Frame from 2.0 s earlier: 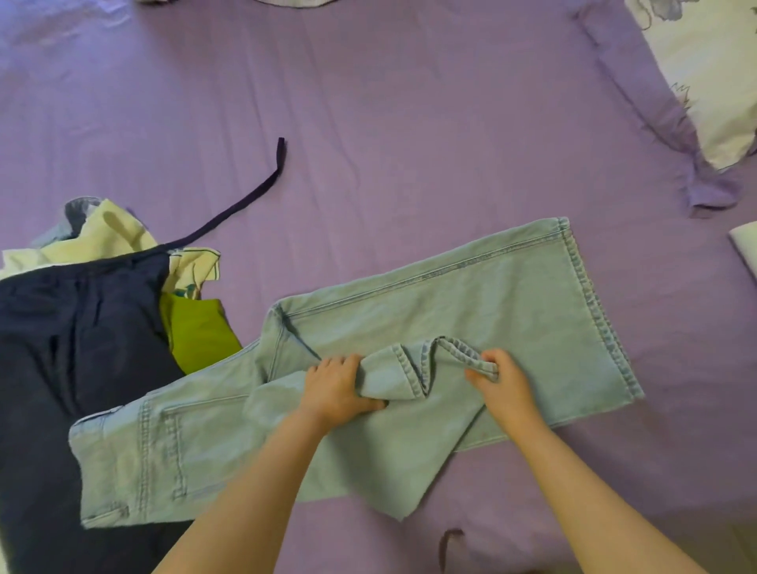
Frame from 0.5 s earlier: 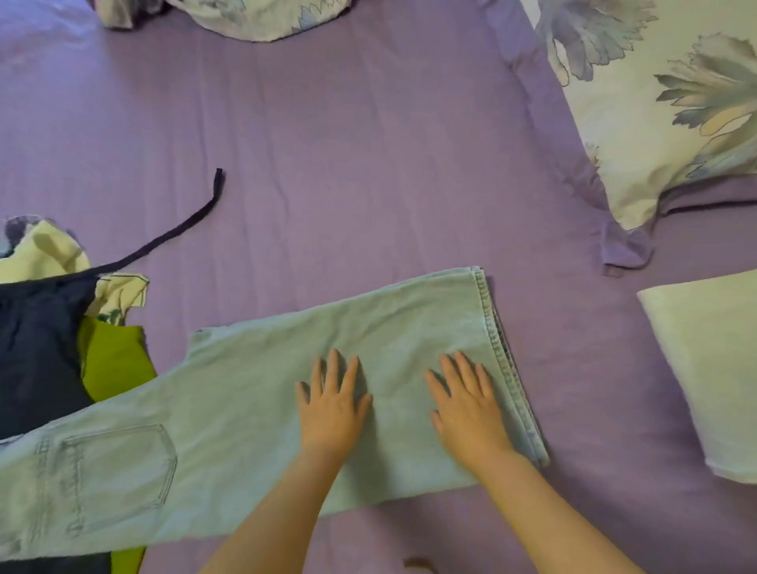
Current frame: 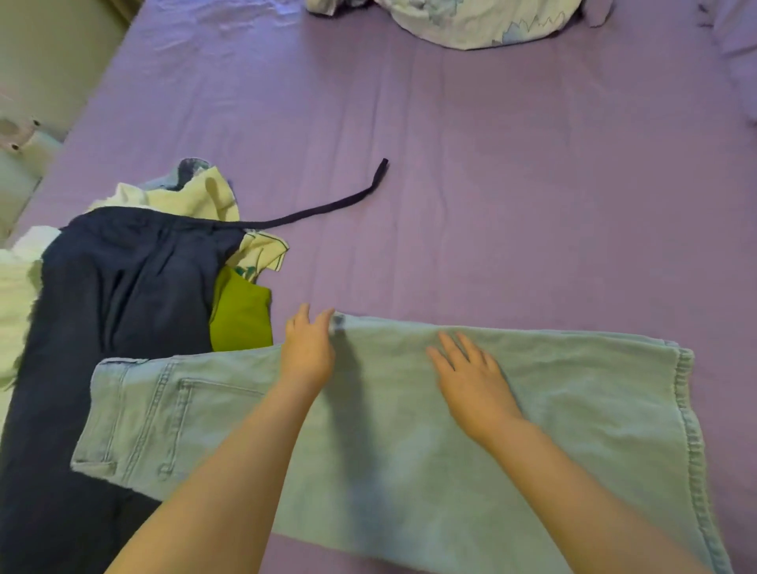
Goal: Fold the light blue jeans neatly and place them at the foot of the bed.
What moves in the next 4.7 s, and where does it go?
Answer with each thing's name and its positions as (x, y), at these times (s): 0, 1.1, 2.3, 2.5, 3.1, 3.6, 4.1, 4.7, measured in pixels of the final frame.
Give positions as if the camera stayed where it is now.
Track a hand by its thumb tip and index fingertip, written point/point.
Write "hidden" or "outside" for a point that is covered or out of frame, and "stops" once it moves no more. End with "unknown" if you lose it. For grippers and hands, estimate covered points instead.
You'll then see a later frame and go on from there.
light blue jeans: (390, 432) (247, 411) (293, 444) (358, 445) (380, 434) (367, 522) (605, 505) (616, 496)
left hand: (314, 339)/(326, 307) (229, 406)/(233, 365) (277, 394)/(292, 378) (284, 413)/(271, 372) (305, 422)/(278, 374) (335, 371)/(382, 379) (537, 461)/(544, 423) (490, 401)/(503, 426)
right hand: (449, 377)/(429, 335) (307, 357)/(317, 315) (349, 447)/(365, 422) (399, 442)/(426, 416) (370, 433)/(391, 385) (330, 397)/(349, 387) (681, 482)/(689, 448) (644, 467)/(677, 472)

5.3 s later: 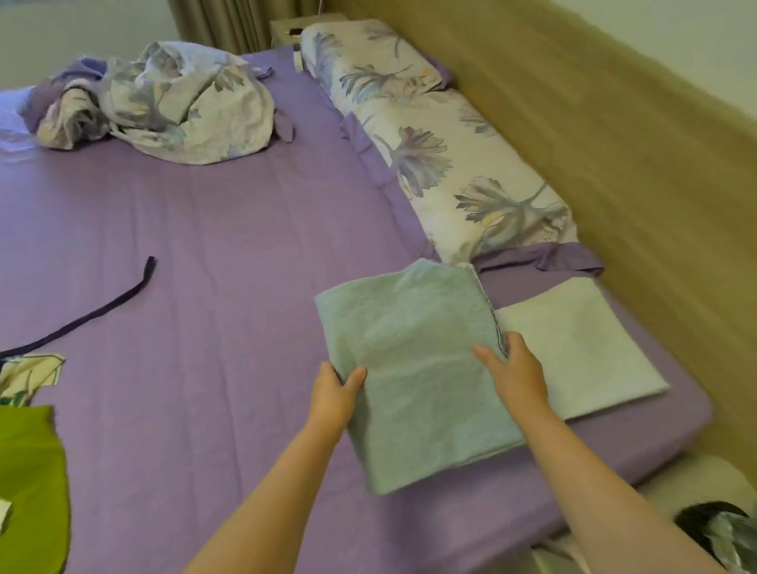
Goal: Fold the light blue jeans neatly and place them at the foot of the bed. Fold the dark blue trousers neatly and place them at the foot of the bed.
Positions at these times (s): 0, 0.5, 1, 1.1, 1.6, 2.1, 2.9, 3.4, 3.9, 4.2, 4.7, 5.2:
light blue jeans: (420, 373) (602, 331) (595, 332) (602, 329) (611, 351) hidden hidden hidden hidden hidden hidden hidden
dark blue trousers: (83, 317) (83, 317) (83, 317) (83, 317) (83, 317) (83, 317) (83, 317) (83, 317) outside outside outside outside
left hand: (363, 365)/(349, 367) (523, 342)/(511, 339) (537, 378)/(521, 348) (528, 380)/(513, 359) (389, 480)/(365, 466) outside outside outside outside outside outside unknown
right hand: (475, 342)/(491, 344) (631, 316)/(637, 314) (569, 369)/(574, 330) (573, 365)/(575, 337) (438, 434)/(428, 413) outside outside outside outside outside outside unknown

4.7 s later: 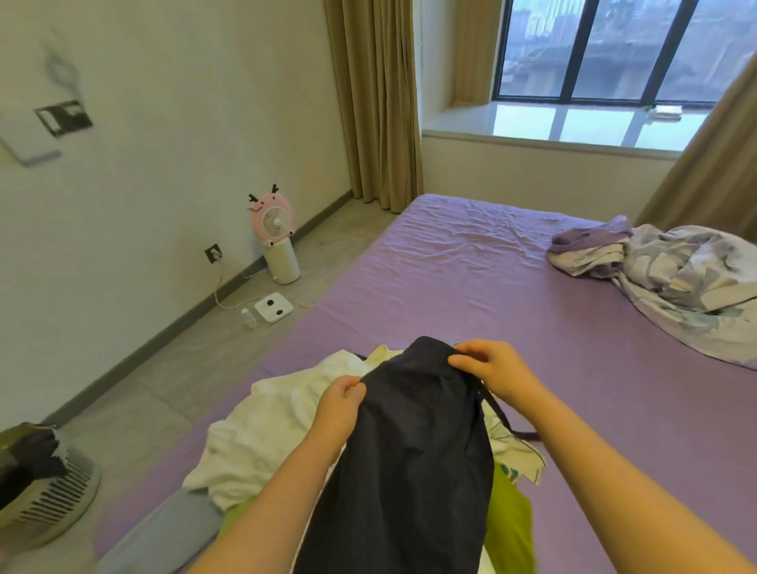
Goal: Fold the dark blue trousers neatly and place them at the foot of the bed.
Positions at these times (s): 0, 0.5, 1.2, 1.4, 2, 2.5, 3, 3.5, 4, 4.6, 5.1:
dark blue trousers: (408, 479) outside hidden hidden hidden hidden hidden hidden hidden hidden hidden
left hand: (361, 380)/(367, 381) (163, 439)/(155, 398) unknown
right hand: (447, 358)/(446, 356) (238, 397)/(255, 383) unknown

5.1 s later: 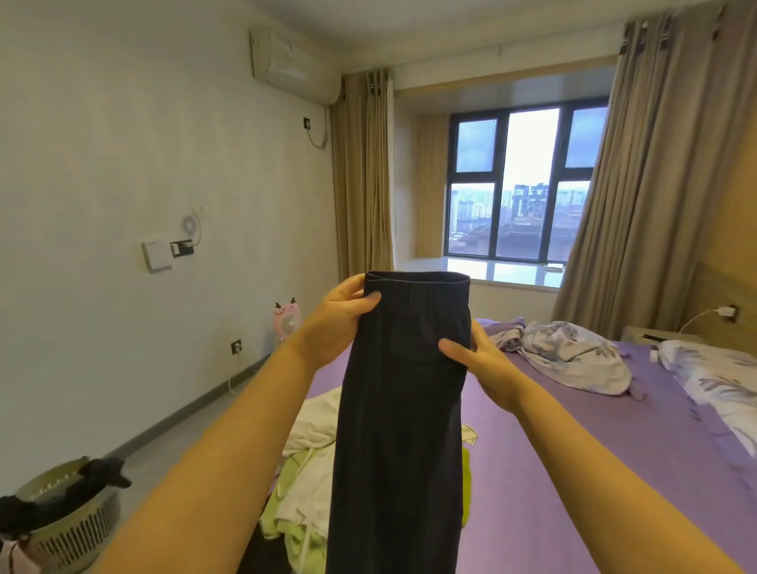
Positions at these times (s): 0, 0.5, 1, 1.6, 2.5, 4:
dark blue trousers: (400, 444) (400, 428) (454, 458) (534, 439) (472, 398) (446, 372)
left hand: (379, 292)/(392, 281) (377, 268)/(374, 224) (453, 328)/(459, 312) (491, 332)/(493, 332) (450, 255)/(462, 255) (420, 241)/(436, 241)
right hand: (437, 338)/(443, 307) (393, 316)/(400, 308) (466, 377)/(459, 363) (559, 392)/(551, 379) (491, 389)/(484, 383) (508, 361)/(499, 357)

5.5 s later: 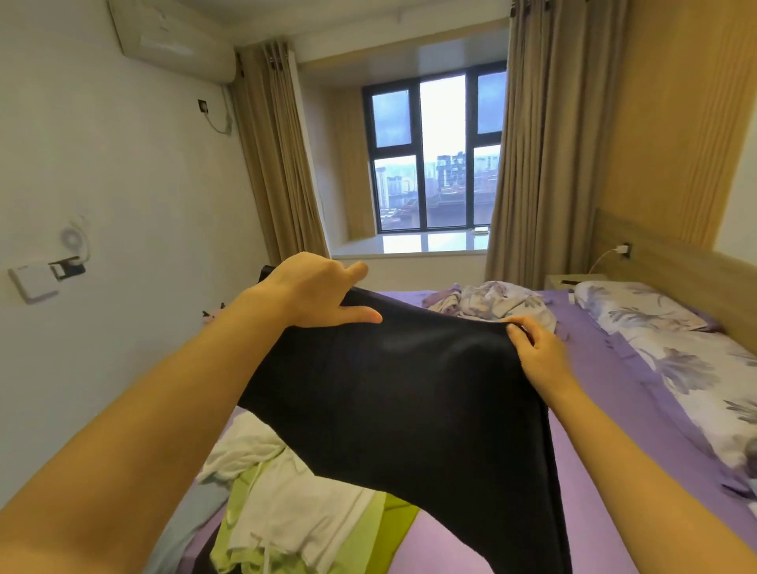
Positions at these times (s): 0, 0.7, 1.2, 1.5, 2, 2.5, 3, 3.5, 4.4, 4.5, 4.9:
dark blue trousers: (432, 408) (558, 415) (485, 484) (455, 479) (468, 489) (448, 477) (480, 466) (504, 485) (530, 503) stops
left hand: (377, 317)/(350, 286) (484, 359)/(454, 374) (417, 452)/(395, 466) (387, 435)/(370, 445) (441, 473)/(450, 448) (498, 460)/(509, 444) (541, 494)/(549, 503) (522, 463)/(510, 458) (586, 475)/(582, 475) (590, 479)/(584, 476) (590, 467)/(589, 468)
right hand: (510, 324)/(500, 319) (574, 326)/(566, 332) (478, 430)/(476, 435) (451, 431)/(450, 436) (480, 462)/(482, 437) (567, 476)/(565, 476) (605, 480)/(606, 481) (634, 488)/(635, 480) (640, 489)/(645, 489) (639, 486)/(645, 490) (644, 498)/(656, 504)

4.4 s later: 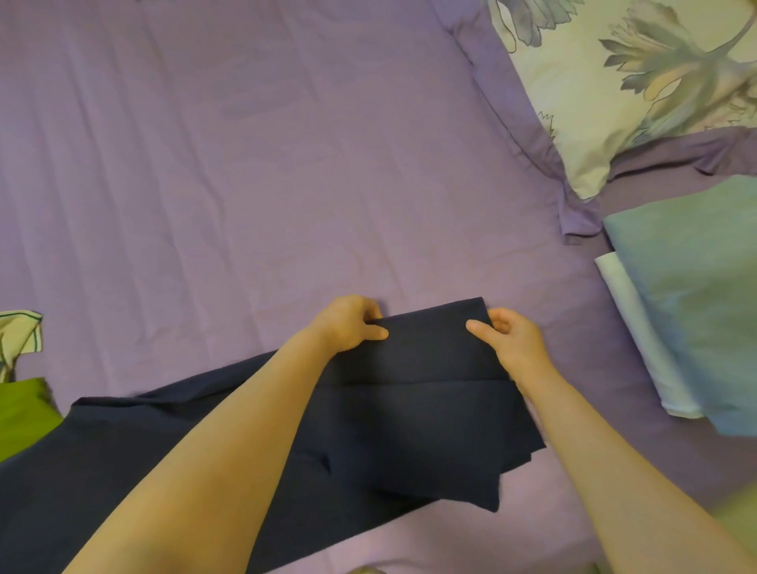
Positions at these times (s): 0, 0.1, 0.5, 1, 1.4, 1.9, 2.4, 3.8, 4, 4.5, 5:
dark blue trousers: (302, 467) (303, 465) (299, 458) (207, 461) (193, 451) (217, 474) (203, 484) (214, 471) (203, 486) (155, 500) (100, 505)
left hand: (385, 331)/(378, 323) (392, 333)/(382, 320) (389, 310)/(388, 299) (343, 466)/(352, 431) (333, 323)/(337, 320) (379, 465)/(367, 432) (342, 496)/(339, 504) outside outside outside outside
right hand: (467, 320)/(475, 317) (466, 316)/(475, 321) (471, 326)/(489, 334) (467, 438)/(492, 419) (504, 384)/(507, 370) (498, 388)/(513, 393) (500, 427)/(503, 428) (277, 462)/(279, 415) (195, 439)/(192, 385) (104, 420)/(118, 392) (71, 398)/(87, 383)

